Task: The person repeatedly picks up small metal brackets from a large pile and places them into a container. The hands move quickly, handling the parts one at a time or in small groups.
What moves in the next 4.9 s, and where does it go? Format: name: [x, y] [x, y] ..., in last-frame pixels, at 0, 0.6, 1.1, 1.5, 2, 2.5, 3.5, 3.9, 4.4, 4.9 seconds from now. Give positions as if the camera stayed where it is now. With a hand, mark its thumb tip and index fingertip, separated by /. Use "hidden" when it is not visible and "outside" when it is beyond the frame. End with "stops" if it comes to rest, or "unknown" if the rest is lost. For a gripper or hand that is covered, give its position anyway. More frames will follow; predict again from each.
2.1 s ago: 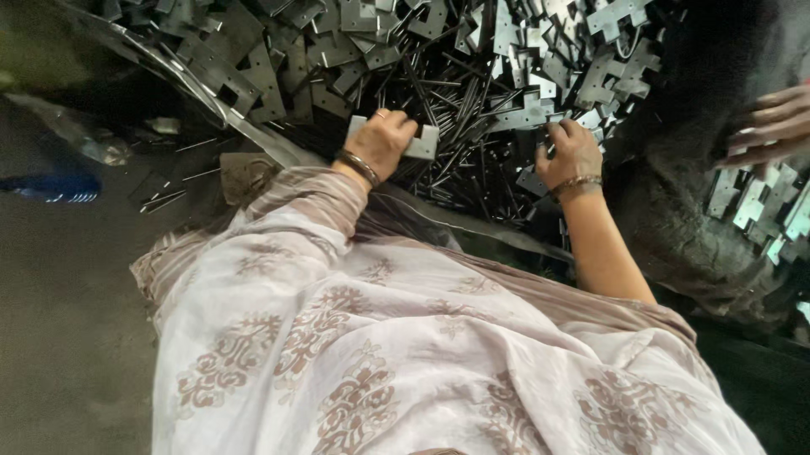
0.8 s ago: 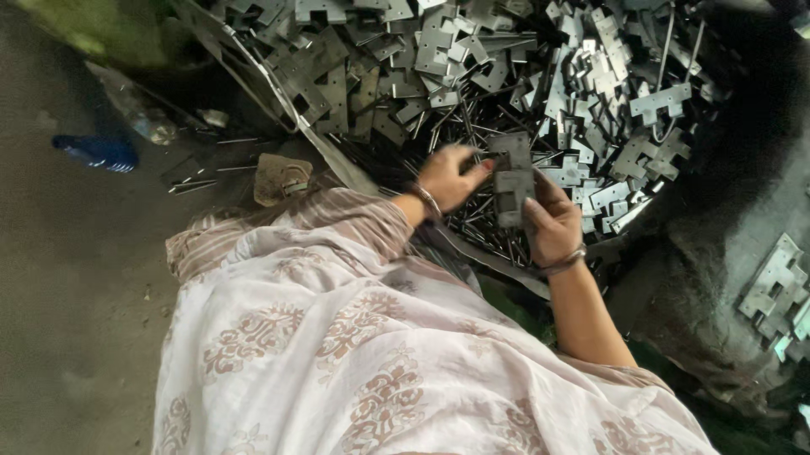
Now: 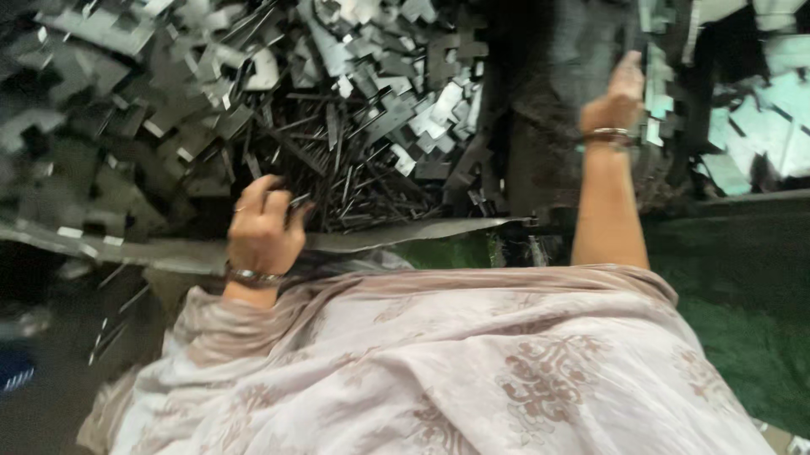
notched metal hinge plate: [640, 78] [585, 82] [585, 82] [585, 82] [585, 82] hidden hidden hidden hidden hidden
notched metal hinge plate: [644, 78] [617, 88] [617, 88] [617, 88] [617, 88] hidden hidden hidden hidden hidden
notched metal hinge plate: hidden [177, 202] [221, 160] [258, 200] [280, 212] [323, 191] hidden hidden hidden hidden
notched metal hinge plate: hidden hidden [443, 144] [408, 125] [360, 156] [337, 198] hidden hidden hidden hidden
left hand: [303, 202]/[287, 196] [172, 189]/[134, 160] [235, 175]/[224, 157] [275, 201]/[279, 194] [275, 191]/[285, 173] [306, 185]/[351, 185] [132, 295]/[151, 249] [20, 375]/[44, 344] [11, 406]/[41, 378] [9, 420]/[44, 392]
right hand: [612, 94]/[641, 46] [474, 155]/[472, 124] [470, 143]/[460, 134] [433, 143]/[432, 135] [379, 179]/[367, 157] [363, 244]/[328, 208] [365, 246]/[337, 237] [310, 301]/[276, 304] [260, 275]/[241, 285] [260, 291]/[247, 293]

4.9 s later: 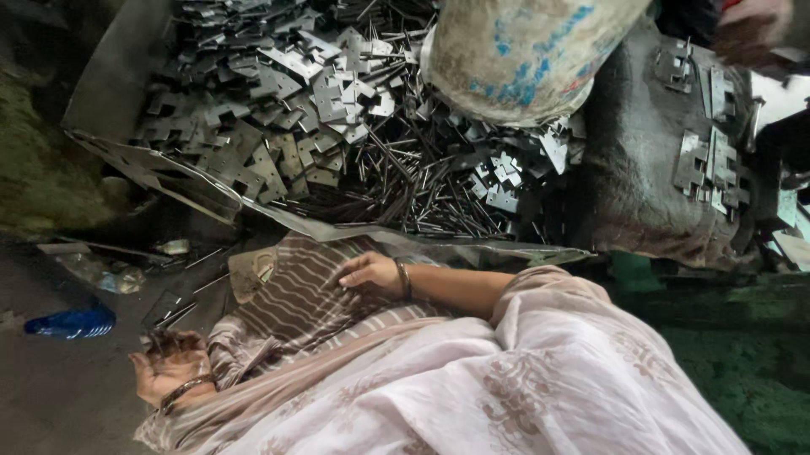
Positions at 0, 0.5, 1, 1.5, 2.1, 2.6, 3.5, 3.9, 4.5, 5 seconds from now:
two-pronged wire hook: hidden [391, 168] hidden hidden hidden [378, 96] [513, 107] [502, 42] [509, 56] [528, 120]
left hand: [132, 353]/[159, 338] [135, 349]/[166, 335] [186, 324]/[196, 309] [240, 279]/[245, 271] [277, 233]/[285, 225] [252, 246]/[261, 237] [160, 298]/[176, 290] [161, 317]/[172, 311] [160, 310]/[170, 303] [158, 300]/[168, 291]
right hand: [343, 284]/[332, 285] [408, 215]/[398, 204] [418, 222]/[410, 198] [339, 198]/[334, 181] [342, 183]/[322, 147] [386, 157]/[391, 136] [497, 127]/[532, 96] [498, 61]/[528, 46] [522, 85]/[534, 58] [543, 158]/[551, 111]

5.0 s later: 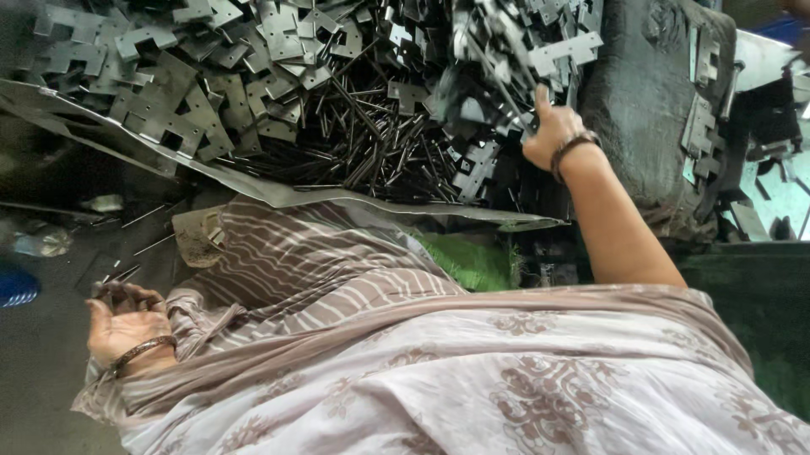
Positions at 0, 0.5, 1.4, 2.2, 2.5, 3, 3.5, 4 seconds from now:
two-pronged wire hook: [509, 83] [483, 208] [538, 124] [583, 49] [573, 89] [543, 119] hidden hidden
left hand: [84, 303]/[96, 290] [104, 282]/[113, 273] [129, 285]/[133, 281] [125, 288]/[139, 282] [123, 280]/[134, 273] [120, 277]/[135, 274] [120, 280]/[126, 272] [133, 289]/[134, 282]
right hand: [529, 140]/[541, 85] [522, 251]/[521, 199] [563, 184]/[591, 131] [556, 86]/[588, 83] [553, 134]/[579, 124] [509, 172]/[563, 143] [543, 134]/[575, 121] [484, 151]/[506, 132]

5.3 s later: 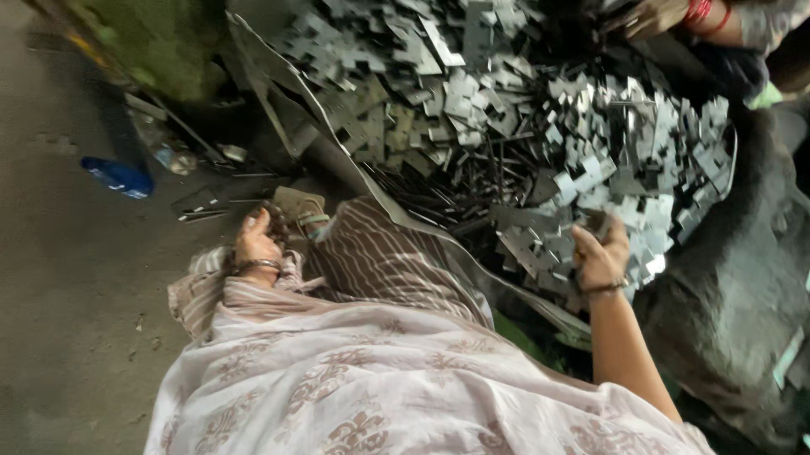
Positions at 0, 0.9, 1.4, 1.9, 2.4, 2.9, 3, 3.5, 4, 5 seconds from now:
two-pronged wire hook: [620, 171] [439, 35] [415, 112] [429, 106] [405, 8] [404, 95] [417, 122] [343, 28] [325, 52] [325, 52]
left hand: [258, 213]/[265, 214] [309, 205]/[316, 202] [298, 194]/[306, 193] [288, 192]/[297, 194] [297, 190]/[305, 187] [303, 183]/[309, 183] [299, 180]/[305, 179] [303, 182]/[305, 182] [217, 105]/[197, 94] [416, 150]/[411, 118]
right hand: [575, 232]/[588, 214] [449, 81]/[464, 74] [441, 172]/[456, 129] [461, 182]/[482, 125] [425, 66]/[442, 41] [443, 173]/[454, 120] [454, 192]/[466, 136] [372, 117]/[397, 77] [533, 175]/[534, 143] [525, 217]/[544, 202]

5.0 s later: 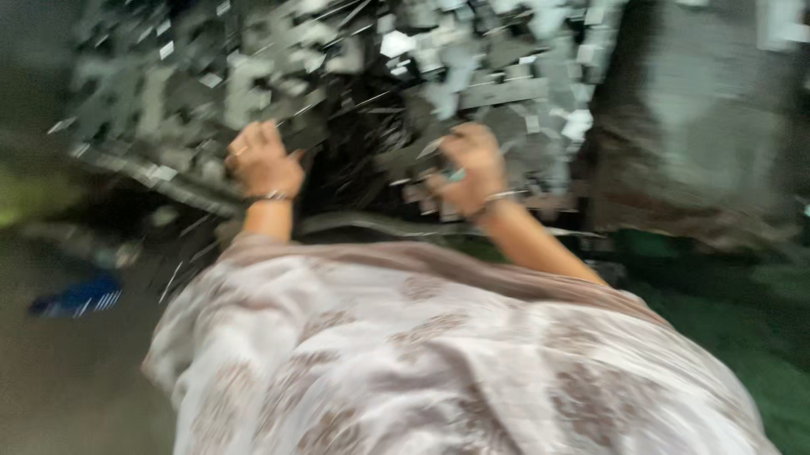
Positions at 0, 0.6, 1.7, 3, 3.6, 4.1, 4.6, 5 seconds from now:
notched metal hinge plate: hidden [253, 114] [348, 181] [588, 106] [694, 103] stops
notched metal hinge plate: hidden [489, 119] [448, 154] [592, 103] [699, 100] stops
notched metal hinge plate: hidden hidden hidden hidden hidden [177, 110] [331, 132] [337, 171]
notched metal hinge plate: hidden hidden hidden hidden hidden [379, 150] [451, 120] [387, 133]
left hand: [300, 154]/[272, 127] [266, 123]/[237, 106] [343, 196]/[341, 182] [351, 156]/[322, 108] [304, 134]/[303, 131] [273, 125]/[242, 71] [349, 125]/[353, 118] [344, 141]/[348, 130]
right hand: [435, 173]/[445, 148] [480, 124]/[505, 107] [465, 151]/[467, 132] [597, 111]/[593, 86] [537, 105]/[535, 77] [415, 155]/[398, 125] [489, 126]/[495, 114] [419, 153]/[416, 115]

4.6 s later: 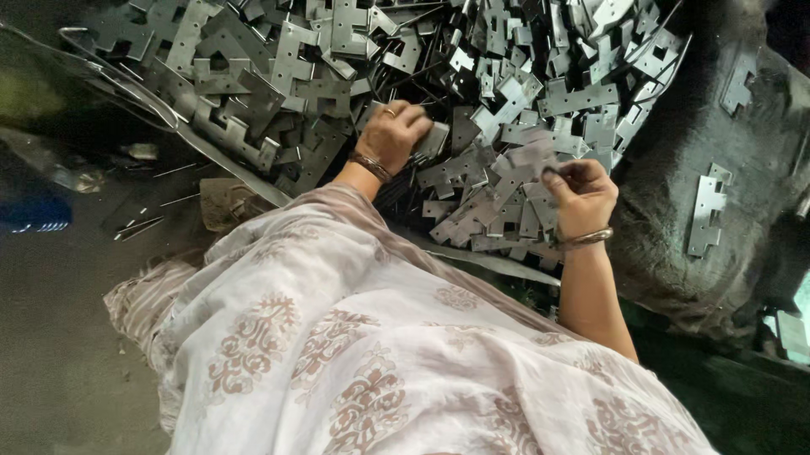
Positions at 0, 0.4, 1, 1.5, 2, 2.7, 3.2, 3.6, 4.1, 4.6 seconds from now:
notched metal hinge plate: [411, 130] [414, 168] [721, 160] [713, 176] [713, 189] hidden hidden hidden hidden hidden
notched metal hinge plate: [529, 158] [477, 150] [731, 164] [721, 182] [729, 199] hidden hidden hidden hidden hidden
notched metal hinge plate: hidden hidden hidden hidden [324, 88] [416, 164] [328, 134] [402, 168] [657, 161] [735, 216]
notched metal hinge plate: hidden hidden hidden hidden [472, 167] [501, 163] [510, 155] [418, 176] [673, 164] [744, 219]
left hand: [416, 128]/[422, 124] [412, 142]/[419, 133] [348, 168]/[354, 116] [366, 173]/[368, 145] [334, 120]/[325, 91] [418, 175]/[418, 161] [340, 114]/[344, 115] [403, 154]/[421, 153] [300, 145]/[263, 128] [331, 145]/[318, 147]
right hand: [549, 174]/[558, 165] [479, 176]/[490, 142] [694, 191]/[726, 167] [681, 195]/[696, 174] [483, 190]/[479, 158] [506, 167]/[507, 159] [512, 150]/[510, 137] [432, 197]/[431, 155] [658, 192]/[680, 169] [730, 213]/[734, 204]

